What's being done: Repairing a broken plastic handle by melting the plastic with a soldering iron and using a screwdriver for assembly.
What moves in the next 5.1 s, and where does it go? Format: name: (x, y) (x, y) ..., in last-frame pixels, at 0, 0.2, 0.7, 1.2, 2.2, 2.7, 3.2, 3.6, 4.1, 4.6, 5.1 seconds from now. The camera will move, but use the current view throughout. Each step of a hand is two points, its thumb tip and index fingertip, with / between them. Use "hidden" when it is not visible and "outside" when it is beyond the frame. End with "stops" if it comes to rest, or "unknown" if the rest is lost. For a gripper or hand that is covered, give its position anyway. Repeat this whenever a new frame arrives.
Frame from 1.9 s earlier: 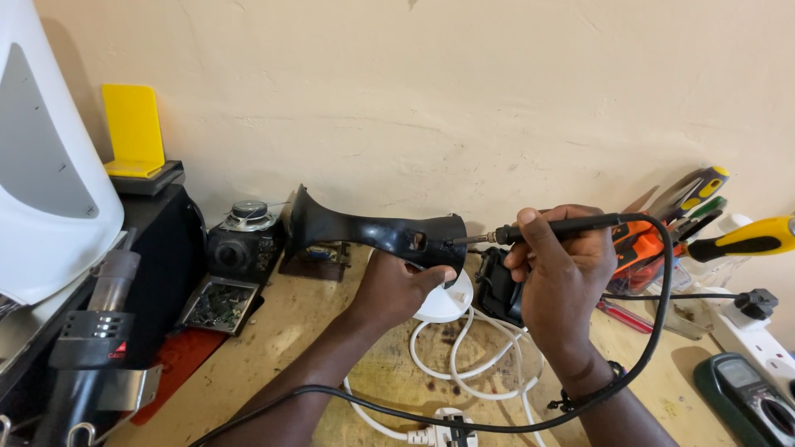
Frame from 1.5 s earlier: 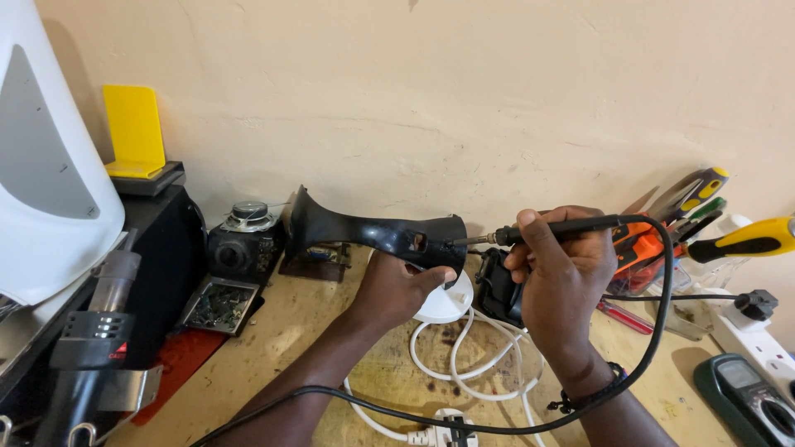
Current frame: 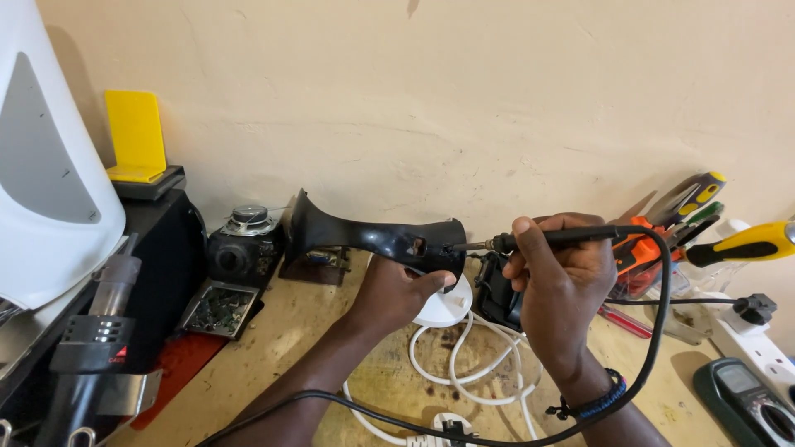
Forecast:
left hand: (448, 277)/(440, 240) (449, 275)/(440, 240) (451, 274)/(441, 237) (451, 274)/(443, 237) (453, 274)/(448, 254) (453, 274)/(447, 245) (453, 274)/(447, 250) (452, 275)/(446, 247) (452, 274)/(447, 249) (450, 275)/(438, 236) (450, 278)/(435, 238)

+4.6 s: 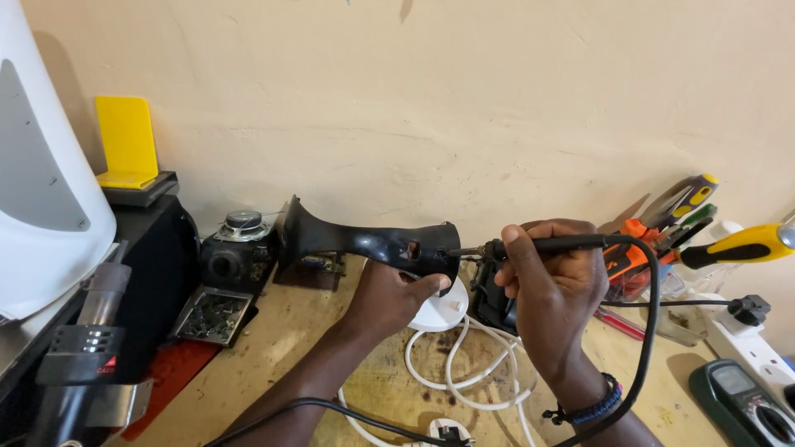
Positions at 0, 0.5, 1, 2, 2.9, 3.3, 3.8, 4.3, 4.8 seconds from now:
right hand: (515, 229)/(530, 236) (518, 231)/(532, 234) (509, 235)/(529, 242) (499, 241)/(519, 239) (505, 238)/(528, 245) stops

